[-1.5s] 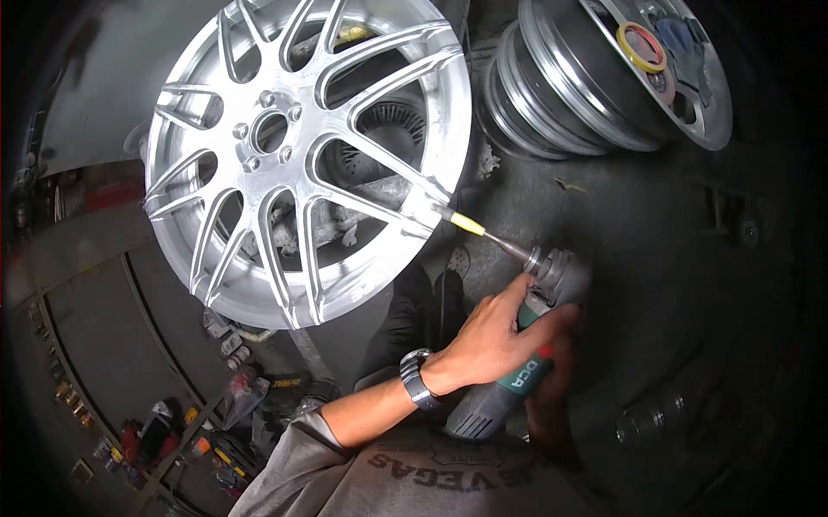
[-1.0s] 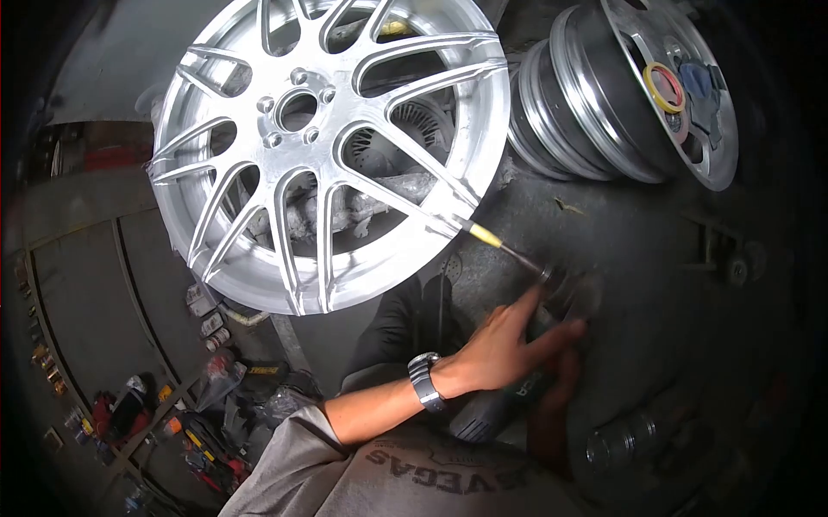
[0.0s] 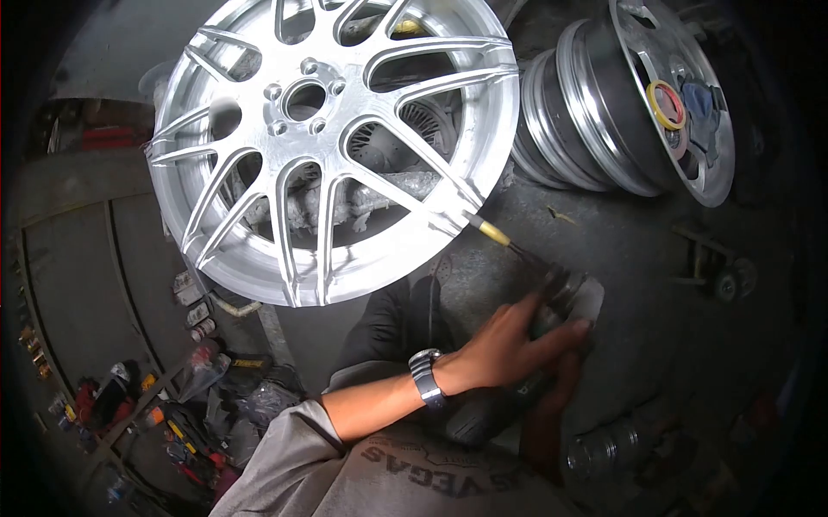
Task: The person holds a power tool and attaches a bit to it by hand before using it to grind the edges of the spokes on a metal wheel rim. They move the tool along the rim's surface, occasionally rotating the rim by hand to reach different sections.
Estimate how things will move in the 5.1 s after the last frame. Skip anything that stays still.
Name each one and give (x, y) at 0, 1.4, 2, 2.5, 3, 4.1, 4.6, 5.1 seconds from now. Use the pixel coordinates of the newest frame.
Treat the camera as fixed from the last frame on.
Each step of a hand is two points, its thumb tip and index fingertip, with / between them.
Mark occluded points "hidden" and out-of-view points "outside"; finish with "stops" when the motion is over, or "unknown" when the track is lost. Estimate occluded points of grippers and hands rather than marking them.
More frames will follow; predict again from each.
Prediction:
green and grey angle grinder with sanding bit: (542, 348) (559, 331) (553, 337) (555, 330) (550, 329) (555, 334) (558, 328) (550, 334)
left hand: (572, 330)/(554, 292) (576, 327)/(566, 304) (567, 335)/(559, 317) (565, 327)/(568, 307) (560, 328)/(579, 298) (560, 330)/(575, 296) (573, 326)/(552, 315) (570, 331)/(542, 326)
right hand: (566, 351)/(552, 323) (582, 349)/(565, 300) (576, 356)/(558, 305) (577, 354)/(563, 306) (558, 361)/(588, 298) (566, 359)/(582, 302) (582, 346)/(565, 303) (582, 348)/(557, 306)

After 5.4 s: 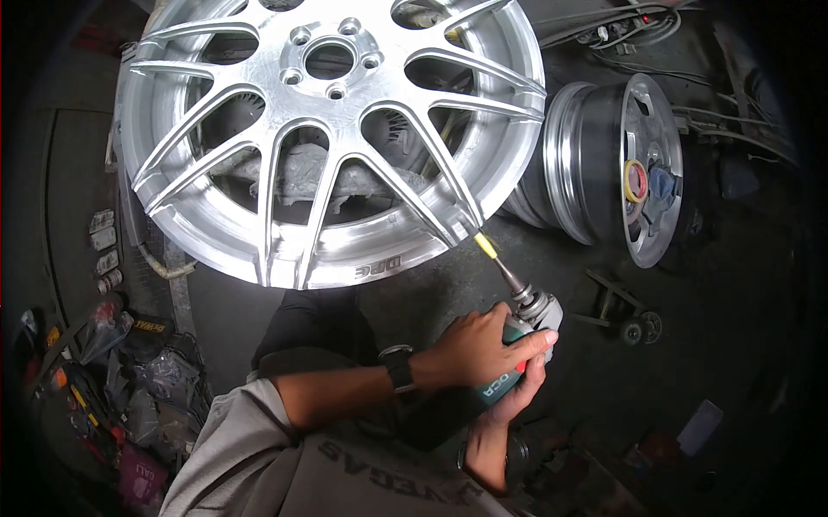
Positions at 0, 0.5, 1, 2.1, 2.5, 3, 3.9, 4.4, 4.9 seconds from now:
green and grey angle grinder with sanding bit: (520, 344) (517, 348) (524, 340) (498, 352) (496, 345) (494, 347) (488, 355) (490, 353) (500, 351)
left hand: (545, 344)/(502, 335) (544, 350)/(503, 340) (550, 337)/(511, 332) (534, 337)/(517, 325) (534, 332)/(519, 323) (532, 333)/(508, 323) (532, 339)/(504, 327) (532, 339)/(503, 331) (536, 343)/(510, 334)

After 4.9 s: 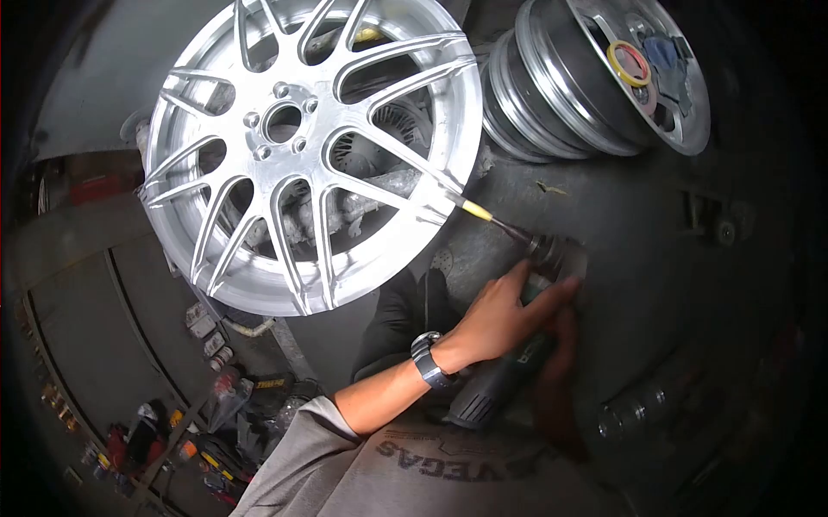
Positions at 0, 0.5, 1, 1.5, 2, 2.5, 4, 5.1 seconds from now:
left hand: (564, 291)/(543, 288) (560, 291)/(539, 277) (561, 283)/(539, 270) (560, 288)/(542, 291) (556, 292)/(539, 291) (564, 283)/(531, 288) (566, 281)/(531, 286) (559, 281)/(540, 274)
right hand: (560, 312)/(539, 289) (559, 310)/(549, 287) (540, 315)/(560, 281) (536, 316)/(547, 282) (542, 320)/(538, 286) unknown

